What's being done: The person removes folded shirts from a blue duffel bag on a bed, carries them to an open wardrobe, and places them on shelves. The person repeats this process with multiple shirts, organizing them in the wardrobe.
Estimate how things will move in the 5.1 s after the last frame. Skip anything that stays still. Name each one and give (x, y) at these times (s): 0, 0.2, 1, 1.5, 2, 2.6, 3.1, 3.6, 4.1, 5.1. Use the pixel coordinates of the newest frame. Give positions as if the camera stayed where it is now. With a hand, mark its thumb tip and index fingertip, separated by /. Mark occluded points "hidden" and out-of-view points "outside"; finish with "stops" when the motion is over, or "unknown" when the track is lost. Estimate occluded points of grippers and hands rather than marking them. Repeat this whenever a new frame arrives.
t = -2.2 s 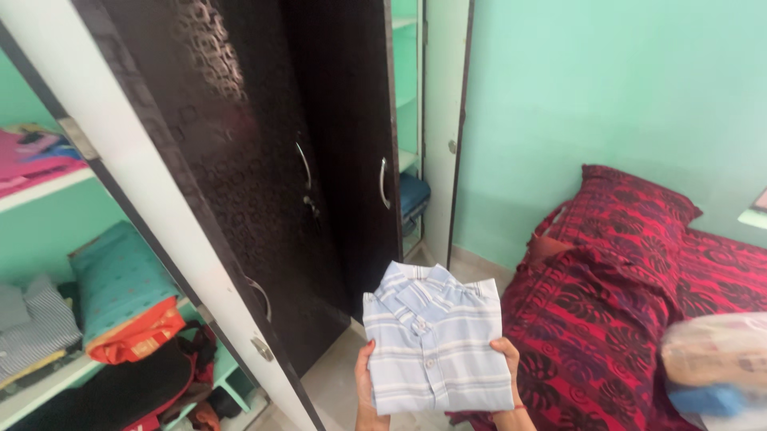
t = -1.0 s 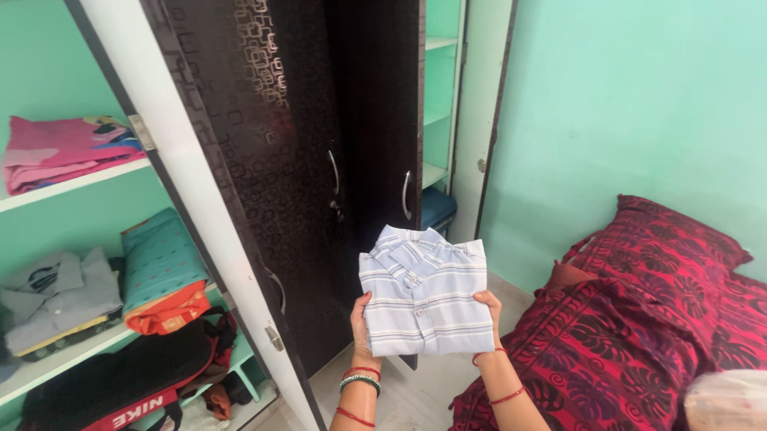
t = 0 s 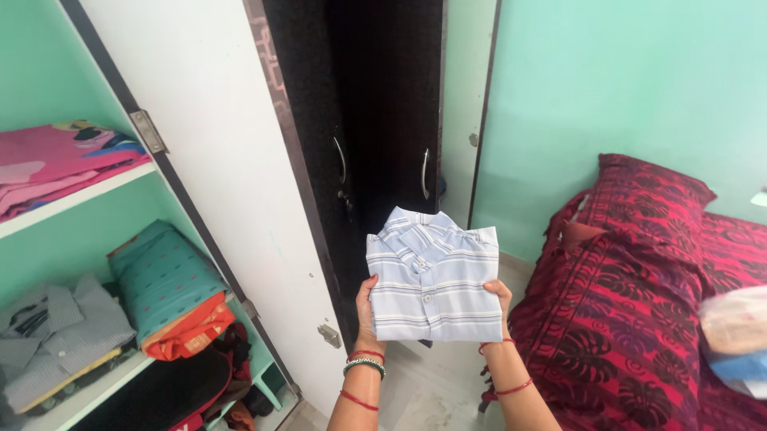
folded light blue striped shirt: (434, 281) (438, 294) (428, 312) (395, 342) (323, 370) (230, 384) (207, 354) (139, 340) (69, 332) (65, 332)
left hand: (373, 277)/(397, 270) (378, 286)/(403, 281) (362, 314)/(386, 307) (323, 343)/(349, 331) (247, 374)/(275, 360) (144, 397)/(185, 376) (124, 378)/(156, 356) (57, 364)/(87, 345) outside/(13, 340) (45, 346)/(8, 326)
right hand: (487, 283)/(465, 272) (492, 302)/(470, 287) (485, 326)/(459, 305) (457, 351)/(430, 327) (384, 378)/(358, 355) (290, 363)/(271, 351) (265, 321)/(245, 326) (183, 298)/(167, 307) (118, 297)/(113, 305) (90, 318)/(77, 298)

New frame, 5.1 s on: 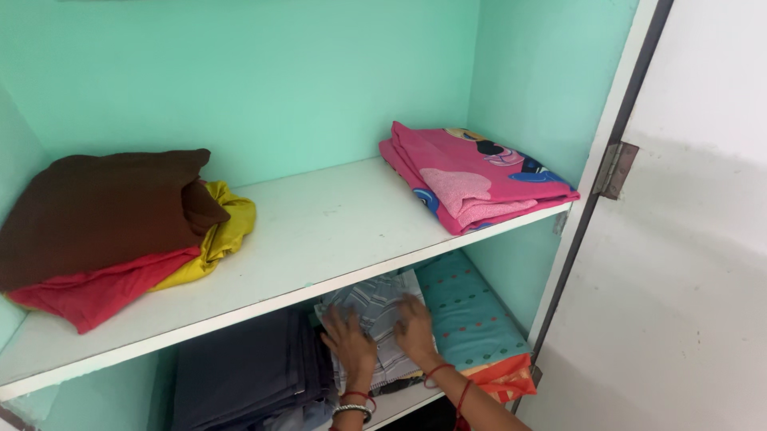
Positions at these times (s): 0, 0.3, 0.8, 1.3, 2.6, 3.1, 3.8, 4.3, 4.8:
left hand: (365, 337)/(349, 308) (375, 337)/(364, 315) (372, 333)/(362, 312) (374, 339)/(361, 316) (511, 385)/(534, 368) (577, 410)/(606, 399) outside outside outside
right hand: (399, 323)/(397, 300) (382, 339)/(380, 315) (382, 337)/(379, 314) (391, 351)/(389, 323) (633, 385)/(599, 369) outside/(683, 414) outside outside outside

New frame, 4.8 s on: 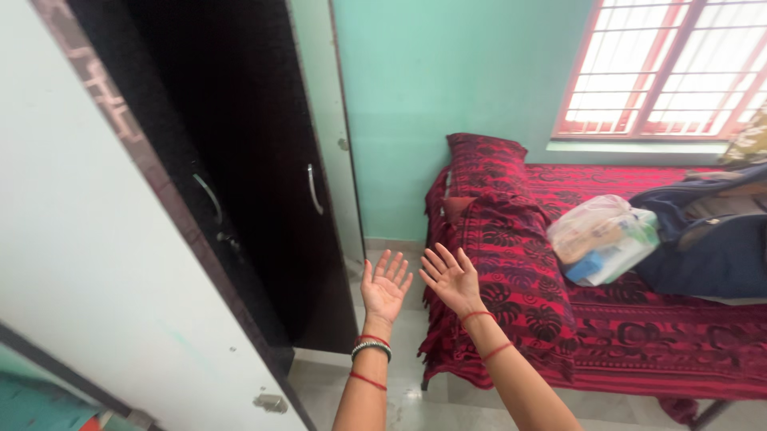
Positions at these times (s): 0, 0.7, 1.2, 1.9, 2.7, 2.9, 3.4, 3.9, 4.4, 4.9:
left hand: (366, 260)/(389, 249) (412, 225)/(435, 216) (451, 210)/(473, 202) (506, 210)/(526, 203) (536, 190)/(556, 187) (548, 191)/(568, 187) (604, 193)/(625, 191) (627, 190)/(648, 189) (637, 180)/(662, 180) (662, 174)/(687, 173)
right hand: (460, 250)/(437, 243) (489, 222)/(467, 217) (528, 204)/(505, 201) (581, 205)/(556, 202) (611, 193)/(588, 190) (624, 192)/(600, 190) (685, 194)/(657, 193) (712, 192)/(683, 191) (726, 182)/(697, 182) (743, 178)/(715, 179)

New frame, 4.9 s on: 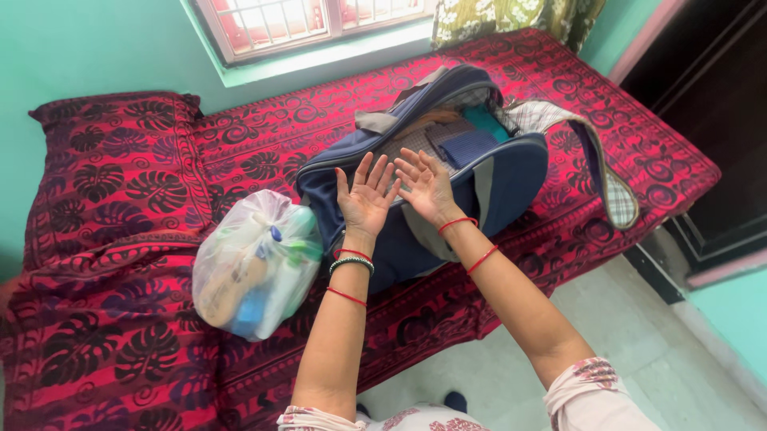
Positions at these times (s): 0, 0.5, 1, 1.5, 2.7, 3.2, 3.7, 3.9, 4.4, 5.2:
folded blue checked handkerchief: (470, 146) (470, 146) (470, 146) (472, 138) (477, 106) (433, 140) (412, 148) (413, 150) (401, 141) (432, 144)
folded maroon checked handkerchief: (446, 133) (446, 133) (446, 133) (446, 133) (446, 133) (446, 133) (446, 133) (453, 125) (440, 130) (429, 157)
left hand: (335, 169)/(369, 153) (366, 150)/(392, 137) (408, 116)/(413, 117) (438, 139)/(437, 134) (423, 158)/(430, 166) (396, 172)/(391, 166) (398, 176)/(389, 174) (394, 176)/(392, 171) (374, 172)/(374, 167) (417, 171)/(396, 166)
right hand: (424, 153)/(403, 151) (460, 114)/(438, 116) (437, 125)/(433, 123) (454, 151)/(452, 136) (467, 140)/(469, 128) (455, 154)/(453, 142) (436, 149)/(433, 142) (446, 138)/(446, 141) (444, 157)/(440, 141) (431, 172)/(424, 153)

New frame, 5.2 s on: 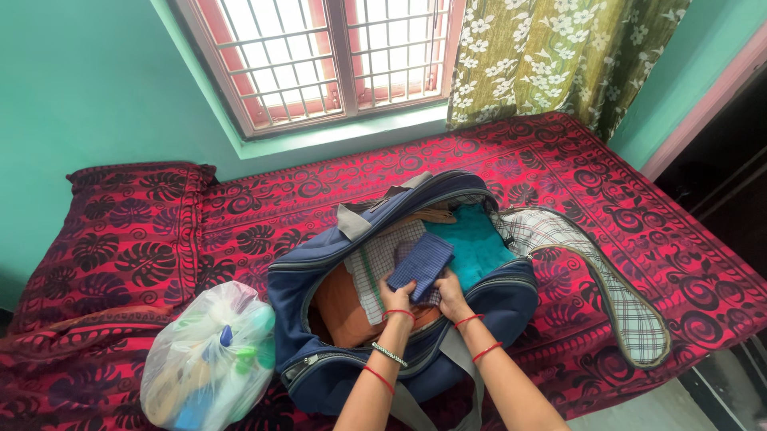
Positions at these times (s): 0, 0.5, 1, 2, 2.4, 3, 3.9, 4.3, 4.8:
folded blue checked handkerchief: (421, 266) (411, 258) (408, 268) (418, 229) (406, 209) (354, 206) (233, 263) (177, 311) (126, 355)
folded maroon checked handkerchief: (419, 275) (429, 265) (424, 271) (429, 248) (419, 229) (367, 228) (233, 308) (168, 369) (113, 415)
left hand: (414, 279)/(393, 268) (406, 272)/(408, 281) (407, 283)/(385, 275) (404, 261)/(394, 249) (390, 235)/(375, 221) (336, 231)/(322, 220) (217, 297)/(199, 285) (160, 350)/(140, 338) (103, 399)/(84, 392)
right hand: (431, 281)/(428, 258) (429, 276)/(427, 255) (415, 279)/(417, 261) (447, 228)/(443, 219) (435, 214)/(435, 202) (383, 211)/(384, 199) (274, 265)/(270, 249) (221, 311)/(216, 295) (173, 346)/(167, 332)

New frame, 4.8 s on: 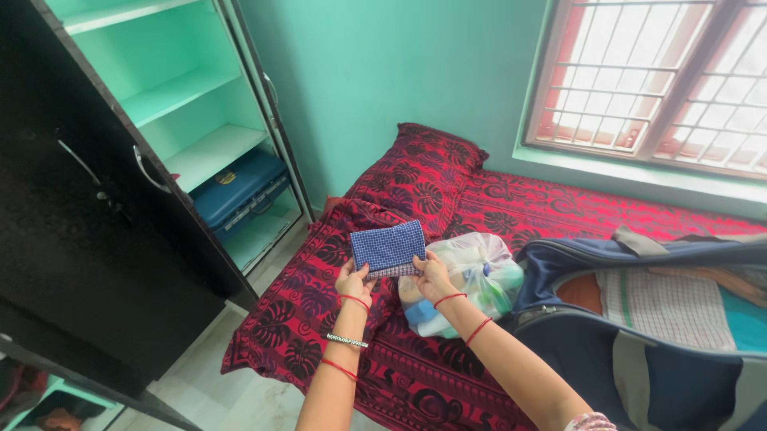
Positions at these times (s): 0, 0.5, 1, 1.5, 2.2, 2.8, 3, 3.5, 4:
folded blue checked handkerchief: (388, 247) (359, 246) (310, 247) (273, 258) (261, 259) (245, 265) (236, 266) (227, 272) (210, 281)
folded maroon checked handkerchief: (392, 267) (365, 266) (319, 265) (278, 278) (266, 278) (249, 283) (239, 285) (227, 292) (211, 303)
left hand: (366, 265)/(358, 255) (340, 268)/(331, 262) (291, 270)/(281, 263) (251, 282)/(245, 274) (238, 281)/(233, 277) (223, 286)/(220, 279) (211, 286)/(210, 277) (200, 290)/(202, 281) (183, 301)/(184, 291)
right hand: (415, 256)/(414, 246) (386, 250)/(384, 245) (337, 250)/(337, 246) (300, 262)/(300, 258) (288, 262)/(289, 259) (269, 269)/(271, 266) (260, 274)/(261, 270) (249, 282)/(250, 278) (232, 291)/(234, 284)

